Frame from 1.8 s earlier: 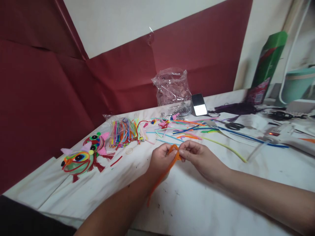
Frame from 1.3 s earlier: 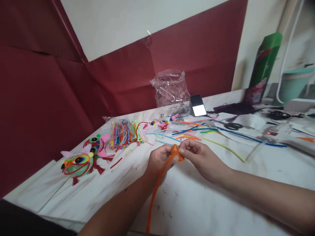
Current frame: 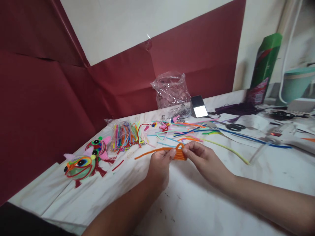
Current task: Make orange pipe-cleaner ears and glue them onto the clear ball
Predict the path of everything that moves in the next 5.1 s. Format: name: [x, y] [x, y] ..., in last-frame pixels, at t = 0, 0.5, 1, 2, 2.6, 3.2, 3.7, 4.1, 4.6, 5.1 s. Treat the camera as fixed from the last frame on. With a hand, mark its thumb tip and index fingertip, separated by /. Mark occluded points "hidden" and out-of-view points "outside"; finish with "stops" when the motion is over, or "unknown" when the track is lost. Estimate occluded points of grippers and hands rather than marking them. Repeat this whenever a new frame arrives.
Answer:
orange pipe-cleaner ear: [180, 153] [180, 154] [182, 155] [186, 168] [178, 156] [178, 155] [178, 159] [178, 155] [181, 150] [180, 149]
left hand: [176, 149]/[180, 151] [174, 149]/[179, 152] [177, 153]/[178, 156] [186, 162]/[183, 165] [174, 153]/[173, 154] [174, 151]/[174, 152] [175, 155]/[174, 159] [168, 145]/[174, 151] [176, 151]/[176, 155] [177, 152]/[176, 152]
right hand: [182, 148]/[184, 154] [182, 149]/[186, 156] [182, 152]/[185, 158] [184, 157]/[180, 160] [182, 155]/[180, 159] [181, 151]/[184, 159] [179, 157]/[184, 161] [182, 151]/[188, 157] [183, 147]/[189, 152] [182, 147]/[188, 152]

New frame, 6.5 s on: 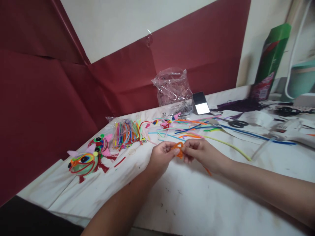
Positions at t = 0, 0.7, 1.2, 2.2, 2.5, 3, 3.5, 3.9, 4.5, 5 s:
left hand: [180, 150]/[176, 147] [178, 149]/[178, 152] [180, 151]/[180, 153] [180, 154]/[180, 157] [181, 153]/[182, 156] [182, 152]/[178, 149] [178, 147]/[179, 148] [177, 147]/[178, 148] [179, 147]/[179, 151] [188, 156]/[188, 157]
right hand: [180, 149]/[184, 153] [180, 152]/[181, 153] [181, 151]/[182, 153] [180, 151]/[182, 156] [180, 151]/[182, 155] [180, 148]/[184, 155] [180, 147]/[182, 153] [180, 147]/[181, 155] [182, 143]/[189, 151] [183, 143]/[187, 151]

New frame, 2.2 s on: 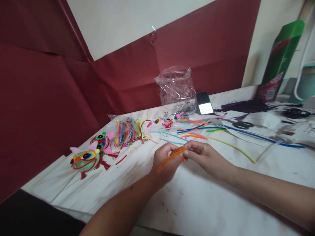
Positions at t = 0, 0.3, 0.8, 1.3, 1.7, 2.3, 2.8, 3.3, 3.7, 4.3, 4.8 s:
orange pipe-cleaner ear: [182, 153] [180, 154] [181, 151] [181, 153] [181, 153] [185, 148] [183, 147] [182, 144] [181, 145] [183, 145] [184, 150]
left hand: [183, 153]/[183, 157] [184, 153]/[184, 156] [185, 152]/[181, 149] [181, 147]/[182, 147] [180, 147]/[181, 148] [182, 147]/[182, 151] [190, 156]/[191, 157] [186, 152]/[185, 157] [187, 152]/[184, 156] [180, 146]/[177, 145] [181, 147]/[177, 145]
right hand: [183, 151]/[184, 156] [183, 151]/[185, 155] [184, 147]/[187, 155] [183, 147]/[185, 153] [183, 147]/[184, 155] [186, 143]/[192, 151] [186, 142]/[190, 151] [187, 143]/[190, 152] [187, 143]/[188, 151] [187, 142]/[187, 149] [184, 147]/[189, 156]

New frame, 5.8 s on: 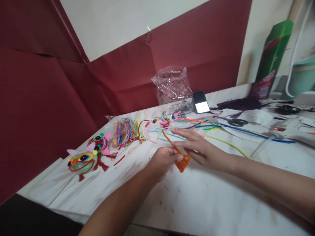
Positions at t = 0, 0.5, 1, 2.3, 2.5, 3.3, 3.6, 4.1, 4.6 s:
orange pipe-cleaner ear: [183, 163] [178, 156] [176, 155] [177, 154] [176, 152] [172, 149] [179, 152] stops
left hand: [185, 156]/[183, 159] [180, 151]/[177, 153] [174, 150]/[174, 152] [174, 148]/[176, 152] [170, 143]/[173, 145] [173, 143]/[171, 146] [178, 147]/[177, 150] stops
right hand: [185, 149]/[172, 146] [184, 148]/[185, 154] [182, 153]/[184, 157] [181, 150]/[184, 156] [183, 148]/[185, 153] [177, 150]/[177, 149] [179, 148]/[181, 152] stops

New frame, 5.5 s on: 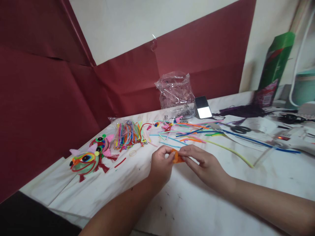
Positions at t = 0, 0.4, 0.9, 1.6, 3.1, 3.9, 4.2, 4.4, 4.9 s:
orange pipe-cleaner ear: [178, 157] [179, 158] [181, 156] [183, 158] [183, 156] [182, 159] [181, 162] [180, 160] [183, 166]
left hand: [177, 153]/[176, 156] [178, 153]/[178, 156] [182, 153]/[181, 154] [179, 157]/[181, 161] [170, 145]/[178, 153] [182, 153]/[180, 153] [182, 155]/[182, 155] [180, 153]/[178, 155] [187, 160]/[187, 163]
right hand: [184, 157]/[178, 159] [183, 155]/[178, 154] [182, 153]/[181, 152] [182, 152]/[183, 158] [184, 148]/[186, 154] [182, 151]/[185, 158] [181, 154]/[184, 163] [181, 154]/[183, 163] [186, 157]/[173, 156]

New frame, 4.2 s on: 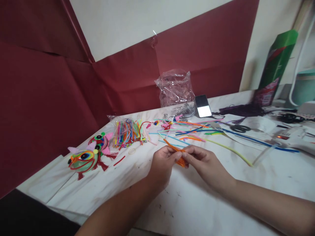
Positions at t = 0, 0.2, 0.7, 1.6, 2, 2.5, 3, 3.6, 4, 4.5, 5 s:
orange pipe-cleaner ear: [181, 160] [180, 159] [183, 165] [179, 151] [175, 148] [176, 148] [178, 148] [180, 143] [175, 145] [180, 148] [179, 151]
left hand: [182, 153]/[182, 154] [180, 151]/[178, 153] [187, 159]/[187, 161] [179, 151]/[178, 150] [177, 148]/[174, 149] [177, 147]/[175, 150] [176, 147]/[175, 150] [180, 149]/[176, 149] [175, 146]/[174, 149] [178, 148]/[178, 152] [176, 150]/[176, 154]
right hand: [182, 153]/[184, 162] [181, 152]/[183, 162] [186, 156]/[173, 154] [182, 149]/[183, 153] [183, 150]/[183, 155] [180, 152]/[183, 158] [181, 151]/[185, 156] [183, 149]/[188, 155] [185, 150]/[184, 151] [183, 150]/[188, 155] [184, 152]/[187, 158]

